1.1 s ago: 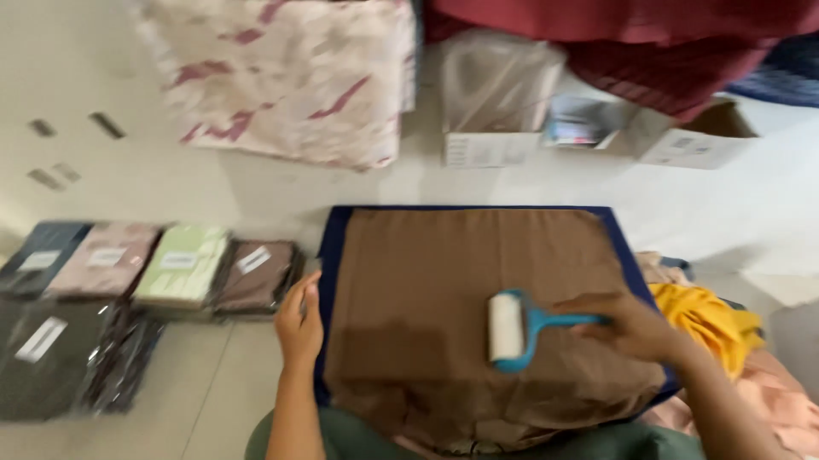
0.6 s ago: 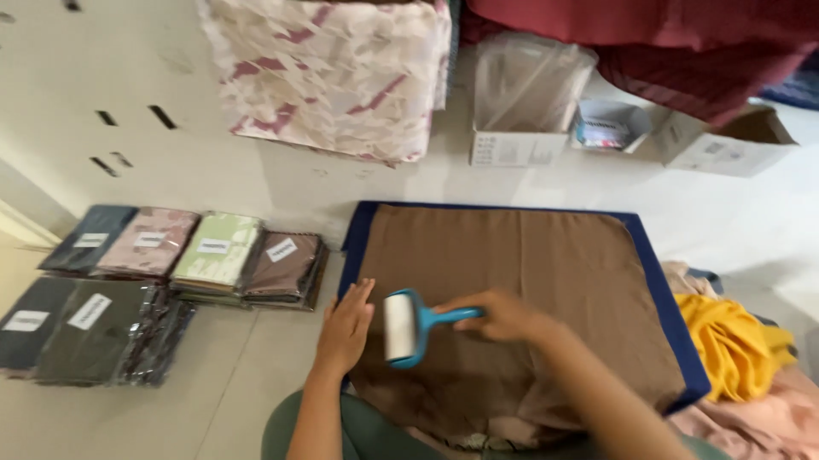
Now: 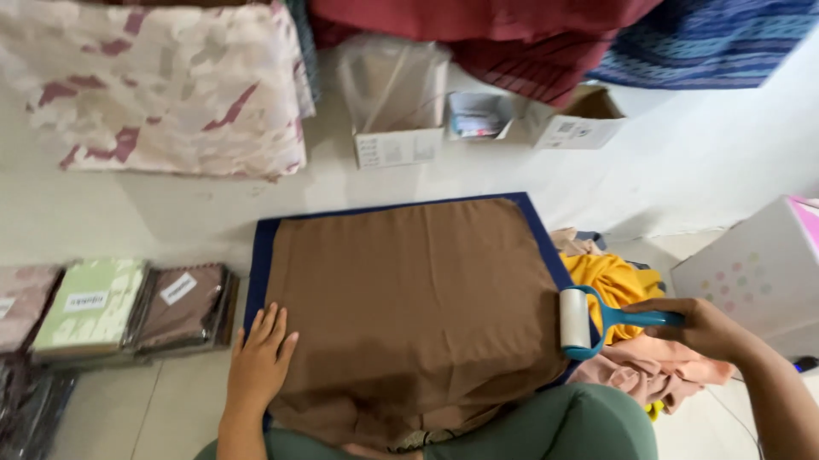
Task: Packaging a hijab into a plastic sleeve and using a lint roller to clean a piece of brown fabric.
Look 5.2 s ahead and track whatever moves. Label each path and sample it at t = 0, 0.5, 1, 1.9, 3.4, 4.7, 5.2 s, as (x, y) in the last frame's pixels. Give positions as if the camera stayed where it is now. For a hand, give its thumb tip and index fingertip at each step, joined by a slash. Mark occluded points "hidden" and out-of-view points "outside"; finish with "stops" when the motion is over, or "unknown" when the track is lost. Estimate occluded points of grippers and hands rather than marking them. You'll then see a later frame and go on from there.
blue lint roller: (605, 318) (631, 106) (586, 116) stops
brown fabric hijab: (409, 313) (409, 313) (409, 313) (415, 337) (426, 346) (405, 276) (410, 272)
right hand: (655, 330)/(627, 312) (646, 138)/(649, 117) (637, 202)/(621, 191) (555, 373)/(561, 380) (628, 323)/(635, 309) (517, 199)/(509, 194) (532, 208)/(541, 198)

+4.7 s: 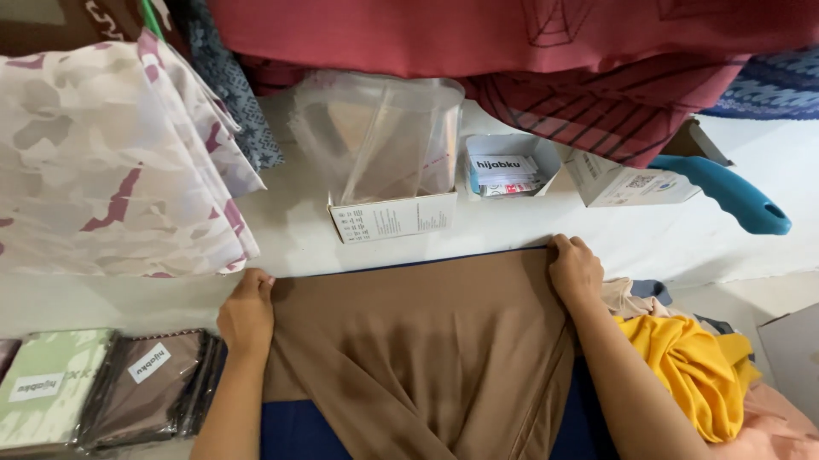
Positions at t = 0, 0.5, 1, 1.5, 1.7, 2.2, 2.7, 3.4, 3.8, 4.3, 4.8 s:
blue lint roller: (691, 170) (691, 170) (691, 170) (691, 170) (691, 170) (691, 170) (691, 170) (691, 170) (691, 170) (691, 170) (676, 143)
brown fabric hijab: (422, 358) (427, 370) (430, 383) (432, 419) (437, 448) (439, 458) (437, 444) (437, 459) outside stops
left hand: (268, 281)/(261, 286) (236, 314)/(224, 315) outside outside outside outside outside outside (295, 451)/(283, 401) (287, 426)/(267, 390) (211, 434)/(236, 397)
right hand: (565, 255)/(553, 248) (591, 279)/(602, 265) outside outside outside outside outside/(653, 450) outside/(674, 451) (539, 412)/(536, 367) (714, 296)/(703, 280) (704, 170)/(705, 171)

